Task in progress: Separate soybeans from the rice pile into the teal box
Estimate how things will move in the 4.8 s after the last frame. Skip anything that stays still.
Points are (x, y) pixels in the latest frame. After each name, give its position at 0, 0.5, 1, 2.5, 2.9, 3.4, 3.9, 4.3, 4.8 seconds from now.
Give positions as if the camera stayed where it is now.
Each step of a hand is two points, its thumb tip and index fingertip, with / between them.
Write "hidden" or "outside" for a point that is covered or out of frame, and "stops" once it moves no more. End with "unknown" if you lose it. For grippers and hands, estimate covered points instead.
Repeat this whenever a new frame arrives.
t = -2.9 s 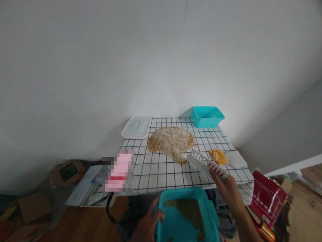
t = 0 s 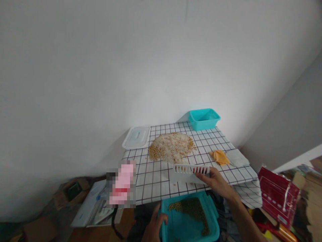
white slotted plastic divider: (191, 173) (192, 184) (208, 179) (198, 174) (194, 176) (192, 180) (193, 182) (194, 183) (197, 187)
right hand: (198, 173)/(193, 173) (198, 184)/(195, 187) (217, 181)/(213, 177) (207, 176)/(202, 171) (203, 178)/(198, 174) (201, 182)/(196, 177) (203, 183)/(197, 178) (204, 185)/(197, 180) (207, 188)/(200, 184)

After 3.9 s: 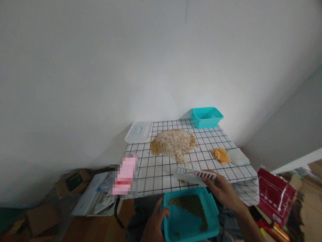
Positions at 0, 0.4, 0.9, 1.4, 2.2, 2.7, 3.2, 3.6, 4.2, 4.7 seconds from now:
teal box with soybeans: (191, 215) (191, 216) (192, 216) (190, 214) (191, 213) (191, 214) (192, 214) (190, 214) (181, 214) (178, 213)
white slotted plastic divider: (195, 177) (195, 178) (198, 182) (195, 177) (191, 142) (191, 146) (185, 147) (182, 147) (177, 149) (165, 164)
left hand: (178, 235)/(168, 221) (179, 236)/(169, 222) (179, 235)/(169, 222) (179, 234)/(169, 219) (175, 231)/(169, 219) (173, 231)/(169, 220) (176, 233)/(169, 222) (175, 233)/(168, 220) (169, 234)/(161, 217) (166, 234)/(158, 217)
right hand: (205, 178)/(198, 173) (205, 180)/(198, 175) (208, 183)/(202, 179) (206, 179)/(199, 173) (197, 144)/(193, 142) (199, 147)/(195, 145) (192, 147)/(188, 145) (188, 147)/(186, 145) (185, 148)/(182, 146) (172, 162)/(167, 161)

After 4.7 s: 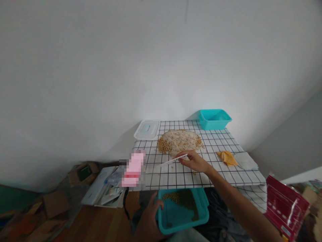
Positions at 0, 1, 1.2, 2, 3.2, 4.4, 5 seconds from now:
teal box with soybeans: (183, 210) (179, 210) (179, 210) (190, 209) stops
white slotted plastic divider: (173, 161) (168, 169) (172, 170) (212, 164) (186, 144) (182, 145) (183, 148)
left hand: (170, 228)/(163, 211) (168, 227)/(160, 211) (168, 227)/(161, 211) (177, 226)/(172, 209) (175, 231)/(169, 212) stops
right hand: (180, 160)/(175, 159) (175, 165)/(171, 165) (177, 166)/(174, 167) (220, 166)/(216, 164) (192, 145)/(190, 143) (189, 144)/(186, 143) (190, 147)/(188, 147)

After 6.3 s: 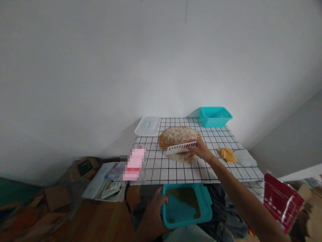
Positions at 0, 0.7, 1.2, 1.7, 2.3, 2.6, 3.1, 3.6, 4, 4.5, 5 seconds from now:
white slotted plastic divider: (181, 149) (199, 143) (205, 142) (203, 145) (196, 146) (193, 148) (191, 147) (189, 148) (192, 150) (198, 153) (212, 153)
right hand: (188, 147)/(185, 147) (207, 144)/(203, 142) (213, 143)/(210, 141) (211, 145)/(207, 144) (203, 147)/(199, 146) (200, 150)/(196, 147) (198, 149)/(195, 147) (196, 149)/(193, 147) (200, 151)/(196, 148) (205, 156)/(201, 152) (219, 158)/(216, 153)

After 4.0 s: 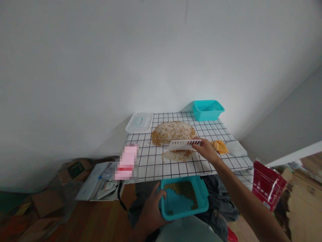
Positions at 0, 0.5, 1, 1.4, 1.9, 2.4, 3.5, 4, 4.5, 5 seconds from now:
teal box with soybeans: (184, 198) (185, 197) (186, 198) (191, 197) (191, 194) (192, 193) (184, 192) (175, 193) (172, 194) (172, 193)
white slotted plastic divider: (185, 145) (191, 147) (204, 146) (228, 163) (219, 163) (211, 174) (197, 174) (177, 160) (172, 159) (175, 172)
left hand: (172, 217)/(166, 201) (172, 218)/(167, 201) (173, 218)/(168, 201) (179, 218)/(173, 199) (179, 212)/(173, 196) (180, 211)/(174, 194) (174, 210)/(167, 195) (164, 212)/(157, 197) (162, 213)/(155, 197) (161, 212)/(155, 197)
right hand: (193, 145)/(189, 143) (198, 149)/(194, 146) (212, 150)/(208, 146) (235, 169)/(232, 164) (228, 170)/(224, 165) (218, 180)/(213, 176) (205, 175)/(201, 174) (184, 165)/(181, 161) (178, 163)/(176, 160) (182, 174)/(178, 171)

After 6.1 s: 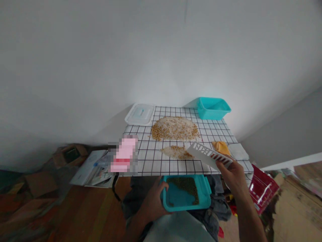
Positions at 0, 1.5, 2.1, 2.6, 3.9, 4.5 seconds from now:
white slotted plastic divider: (209, 156) (212, 170) (217, 174) (215, 170) (214, 171) (207, 168)
right hand: (217, 160)/(214, 155) (222, 174)/(217, 171) (225, 178)/(219, 174) (225, 175)/(220, 171) (223, 175)/(218, 172) (216, 172)/(211, 169)

